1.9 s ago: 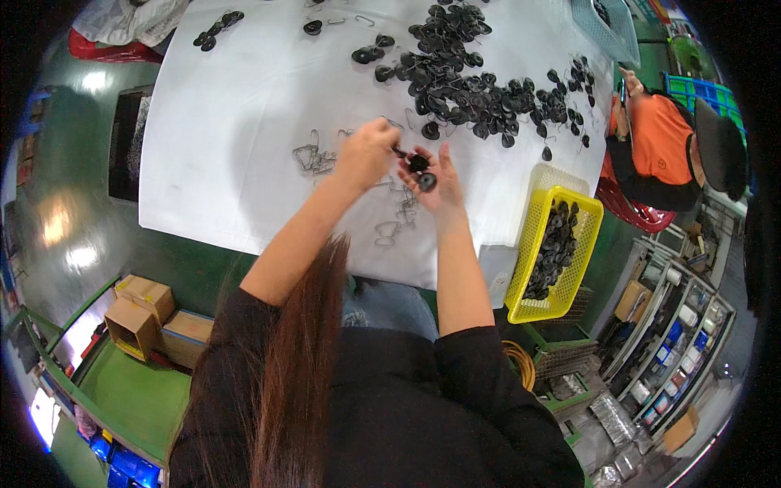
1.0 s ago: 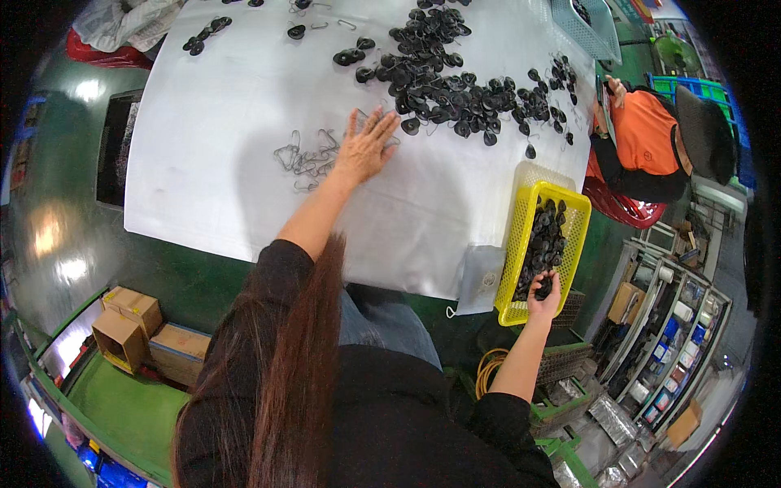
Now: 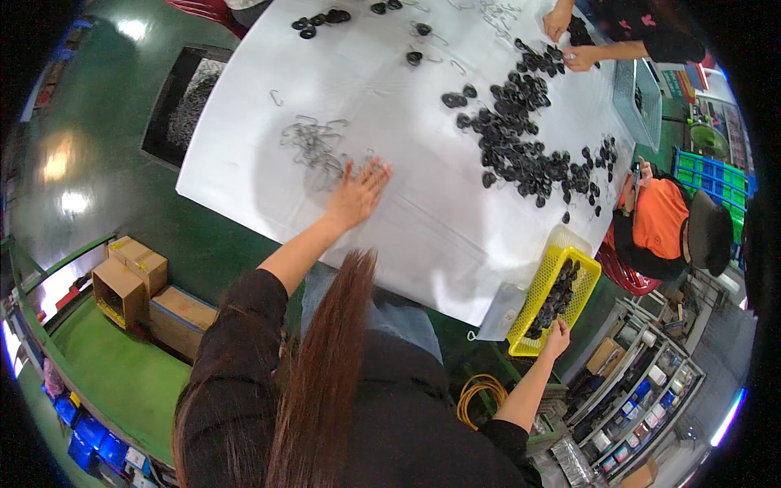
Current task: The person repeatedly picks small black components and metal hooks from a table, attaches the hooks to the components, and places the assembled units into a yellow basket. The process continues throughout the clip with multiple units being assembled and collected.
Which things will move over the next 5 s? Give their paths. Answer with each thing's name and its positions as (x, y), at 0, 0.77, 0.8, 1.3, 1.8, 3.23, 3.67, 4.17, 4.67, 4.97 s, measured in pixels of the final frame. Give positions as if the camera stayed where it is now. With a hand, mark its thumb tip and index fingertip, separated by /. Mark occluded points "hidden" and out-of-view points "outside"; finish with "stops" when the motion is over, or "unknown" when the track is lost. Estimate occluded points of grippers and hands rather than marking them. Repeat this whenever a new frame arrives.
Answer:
bunch of black hooked components: hidden hidden hidden (489, 135) (485, 162) (461, 193) stops
black rounded component: hidden hidden hidden hidden hidden (488, 141) (488, 141) (488, 141) (459, 153) hidden
left hand: (378, 191)/(390, 171) (198, 93)/(196, 79) (195, 88)/(192, 72) (463, 97)/(465, 91) (499, 141)/(488, 146) (430, 181)/(429, 184) (437, 108)/(432, 91) (477, 121)/(473, 117) (461, 151)/(453, 147) (423, 151)/(411, 150)
right hand: (556, 320)/(557, 319) (508, 316)/(512, 313) (508, 313)/(512, 310) (486, 209)/(496, 202) (488, 155)/(495, 147) (468, 196)/(470, 197) (483, 213)/(485, 207) (488, 229)/(489, 223) (480, 191)/(487, 192) (487, 204)/(491, 206)

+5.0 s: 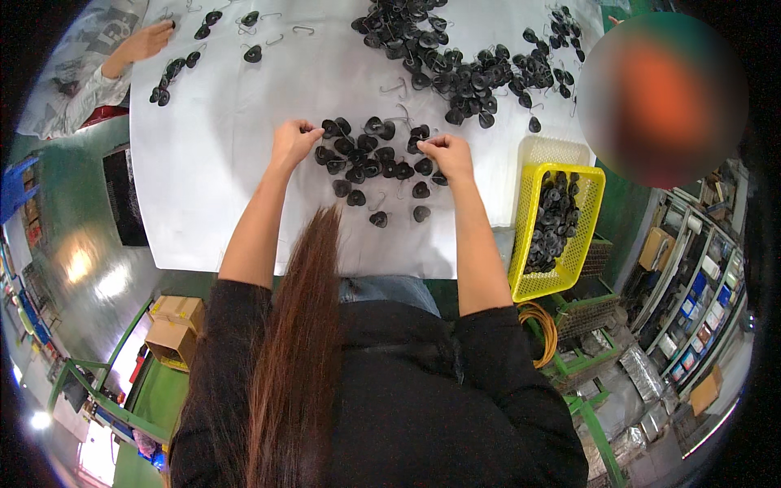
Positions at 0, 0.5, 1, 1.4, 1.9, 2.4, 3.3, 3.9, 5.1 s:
black rounded component: hidden hidden (345, 138) (356, 165) (344, 177) (352, 214) (355, 235) (414, 230) (445, 224)
left hand: (321, 130)/(313, 134) (357, 118)/(345, 117) (355, 133)/(350, 137) (345, 156)/(346, 162) (333, 168)/(338, 168) (345, 217)/(344, 208) (349, 228)/(353, 225) (400, 218)/(401, 220) (377, 163)/(376, 162)
right hand: (421, 149)/(430, 147) (438, 157)/(444, 153) (430, 164)/(433, 157) (363, 179)/(362, 166) (356, 183)/(353, 179) (356, 220)/(366, 218) (361, 238)/(363, 231) (421, 228)/(413, 220) (435, 208)/(436, 205)

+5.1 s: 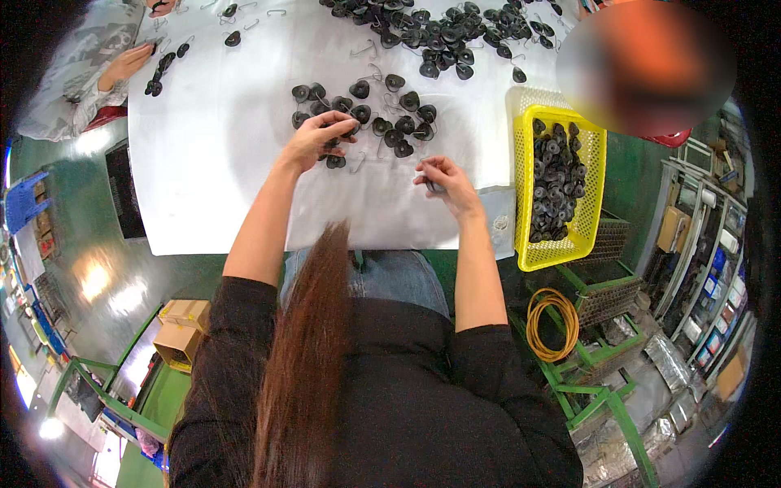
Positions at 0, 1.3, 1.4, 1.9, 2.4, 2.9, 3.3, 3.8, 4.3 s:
black rounded component: (434, 184) (439, 150) (419, 160) (450, 170) (580, 195) hidden hidden hidden hidden
handful of black components: (342, 129) (341, 106) (332, 114) (394, 181) (564, 177) hidden hidden hidden hidden
black rounded component: hidden (395, 177) (395, 177) (411, 187) hidden hidden hidden hidden hidden
handful of black components: hidden hidden hidden hidden hidden (425, 115) (356, 121) (371, 83) (356, 136)
left hand: (353, 122)/(354, 124) (355, 97)/(359, 100) (344, 90)/(354, 94) (412, 189)/(399, 181) (565, 186)/(557, 161) (427, 118)/(418, 103) (354, 100)/(362, 106) (378, 90)/(376, 78) (371, 107)/(376, 109)
right hand: (422, 166)/(424, 165) (428, 127)/(427, 134) (405, 139)/(410, 140) (442, 153)/(448, 149) (573, 191)/(583, 191) (441, 115)/(440, 107) (393, 79)/(401, 67) (390, 64)/(391, 64) (414, 136)/(423, 126)

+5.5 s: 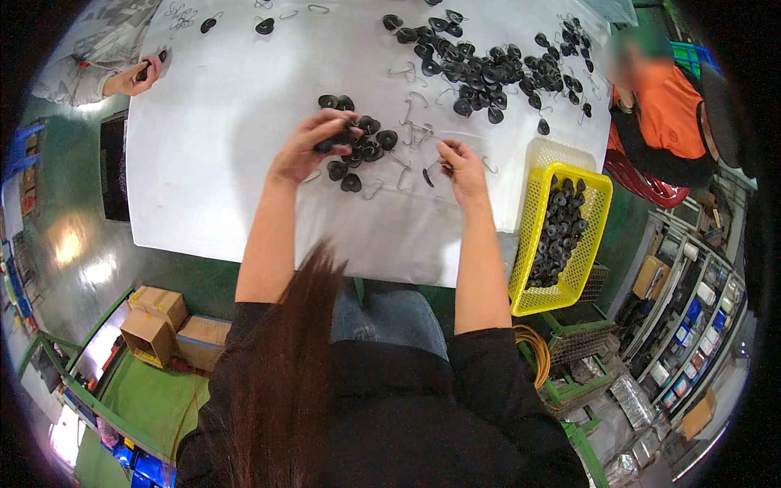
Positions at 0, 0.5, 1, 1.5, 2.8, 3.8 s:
handful of black components: (332, 138) (316, 108) (307, 117) (299, 148) (285, 173) hidden
handful of black components: hidden hidden (377, 112) (371, 127) (424, 184) (423, 142)
left hand: (342, 116)/(349, 116) (331, 110)/(322, 105) (323, 116)/(314, 123) (309, 132)/(302, 140) (303, 146)/(300, 160) (330, 140)/(323, 135)
right hand: (431, 141)/(431, 142) (369, 98)/(380, 98) (368, 105)/(374, 108) (368, 131)/(382, 124) (417, 158)/(409, 156) (407, 122)/(405, 123)

